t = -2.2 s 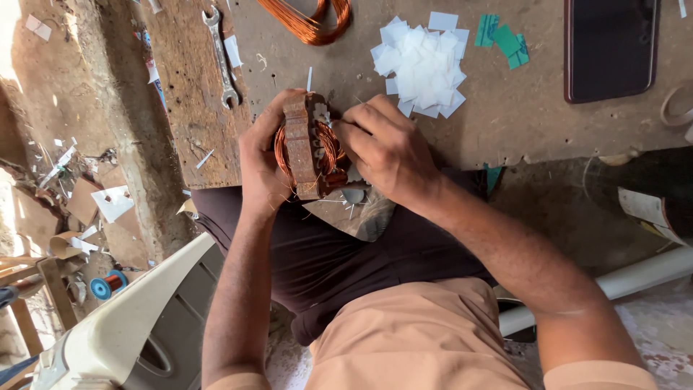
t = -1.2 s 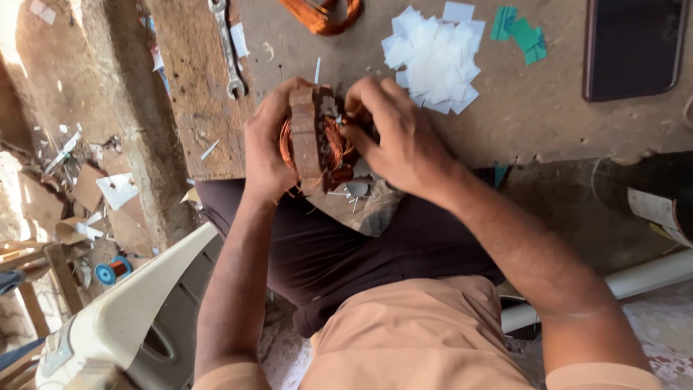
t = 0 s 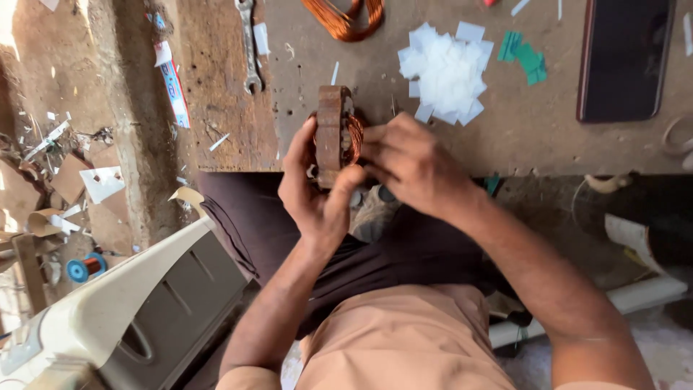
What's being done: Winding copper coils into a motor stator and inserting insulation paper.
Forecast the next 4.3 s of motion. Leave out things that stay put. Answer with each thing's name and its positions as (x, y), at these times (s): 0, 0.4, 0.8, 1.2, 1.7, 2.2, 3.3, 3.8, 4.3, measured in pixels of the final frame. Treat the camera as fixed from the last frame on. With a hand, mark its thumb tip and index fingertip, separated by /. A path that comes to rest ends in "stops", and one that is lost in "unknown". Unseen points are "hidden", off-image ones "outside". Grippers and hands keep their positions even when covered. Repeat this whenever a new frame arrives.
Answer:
motor stator with copper windings: (335, 134) (344, 122) (346, 127) (346, 126) (332, 134) (317, 161) (354, 125) (364, 122) (360, 120)
left hand: (343, 165)/(298, 120) (329, 108)/(336, 91) (342, 106)/(347, 87) (341, 105)/(348, 87) (318, 112)/(331, 85) (276, 123)/(272, 97) (343, 113)/(338, 84) (353, 107)/(347, 81) (346, 98)/(344, 79)
right hand: (370, 167)/(361, 159) (330, 184)/(328, 169) (324, 195)/(332, 165) (334, 181)/(334, 164) (345, 180)/(338, 162) (340, 203)/(346, 176) (345, 182)/(343, 174) (339, 170)/(352, 165) (355, 170)/(344, 168)

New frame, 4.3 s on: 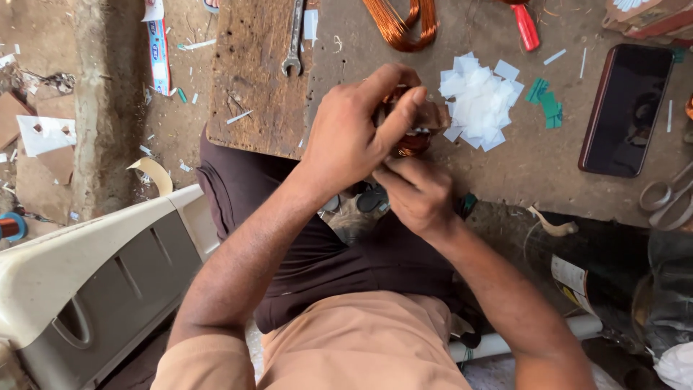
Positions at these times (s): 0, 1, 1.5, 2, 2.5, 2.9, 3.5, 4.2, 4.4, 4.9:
motor stator with copper windings: (412, 122) (381, 126) (383, 123) (387, 122) (385, 126) (384, 134) stops
left hand: (419, 98)/(412, 81) (381, 182)/(363, 151) (379, 176)/(354, 143) (359, 139)/(370, 55) (362, 175)/(358, 153) (368, 147)/(366, 147) (364, 163)/(361, 124) (357, 149)/(356, 110) (354, 140)/(356, 116) (347, 123)/(348, 122)
right hand: (384, 168)/(377, 164) (385, 172)/(402, 161) (385, 175)/(401, 149) (430, 107)/(414, 53) (401, 175)/(403, 163) (411, 142)/(404, 132) (407, 136)/(404, 128) stops

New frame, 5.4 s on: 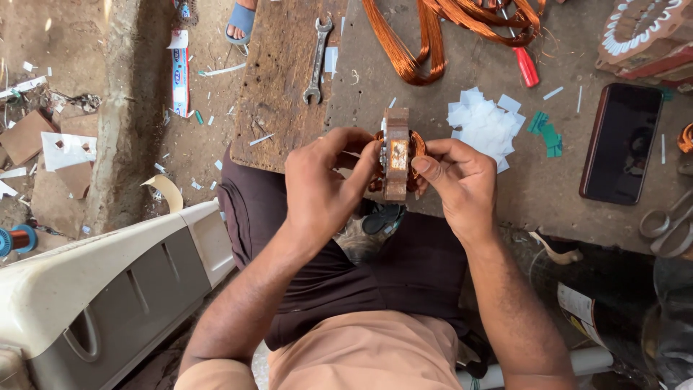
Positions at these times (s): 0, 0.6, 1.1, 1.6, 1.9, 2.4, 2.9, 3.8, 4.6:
motor stator with copper windings: (396, 154) (394, 156) (394, 154) (402, 166) (411, 162) (386, 162) (391, 168) stops
small copper wire coil loop: hidden hidden hidden hidden hidden hidden hidden (581, 54) (501, 252)
left hand: (376, 144)/(370, 140) (363, 136)/(372, 155) (377, 149)/(375, 162) (417, 210)/(411, 131) (424, 190)/(419, 143) (373, 168)/(342, 145) (369, 193)/(329, 139) (284, 148)/(296, 139) (474, 207)/(492, 209)
right hand: (420, 161)/(416, 151) (430, 158)/(429, 131) (416, 175)/(426, 146) (425, 206)/(428, 197) (516, 187)/(499, 193) (439, 170)/(440, 171) (489, 42)/(491, 29) (676, 19)/outside (530, 239)/(528, 202)

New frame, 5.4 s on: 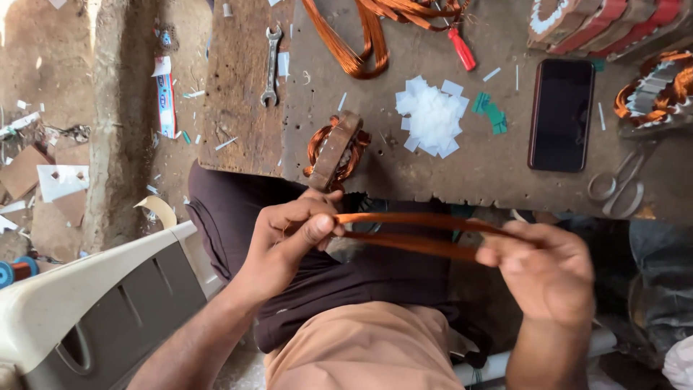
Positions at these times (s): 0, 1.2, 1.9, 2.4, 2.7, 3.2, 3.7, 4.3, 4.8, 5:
motor stator with copper windings: (336, 152) (336, 152) (336, 152) (336, 152) (336, 152) (340, 136) (340, 135) (342, 136) (341, 137) (341, 141)
small copper wire coil loop: (417, 233) (372, 177) (384, 180) (420, 199) (462, 220) (407, 170) (381, 159) (371, 161) stops
left hand: (329, 221)/(337, 235) (315, 136)/(324, 169) (348, 185)/(350, 194) (311, 155)/(320, 151) (228, 94)/(240, 98) (319, 149)/(324, 147) (319, 140)/(324, 141) (317, 133)/(323, 120) (317, 134)/(326, 124) (326, 134)/(330, 123)
right hand: (514, 258)/(499, 240) (488, 184)/(482, 170) (367, 203)/(367, 190) (398, 217)/(402, 205) (427, 221)/(432, 214) (357, 172)/(363, 164) (354, 166)/(358, 154) (372, 154)/(369, 146) (372, 148)/(369, 137) (372, 148)/(369, 141)

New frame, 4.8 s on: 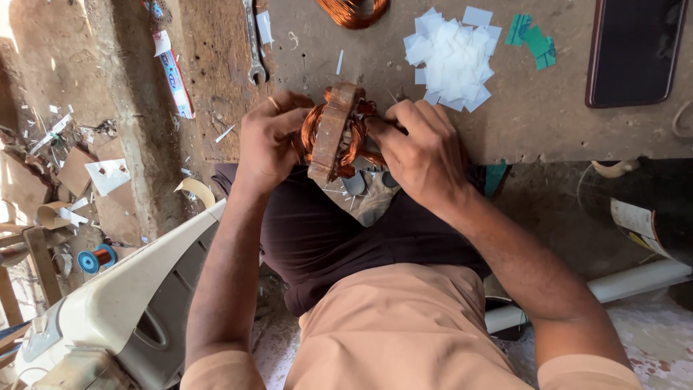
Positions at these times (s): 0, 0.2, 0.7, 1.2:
small copper wire coil loop: (377, 146) (377, 146) (378, 149) (391, 149)
left hand: (312, 125)/(320, 112) (322, 123)/(324, 110) (329, 124)/(328, 106) (299, 122)/(294, 94)
right hand: (377, 134)/(370, 122) (377, 134)/(372, 127) (389, 139)/(379, 134) (487, 107)/(508, 81)

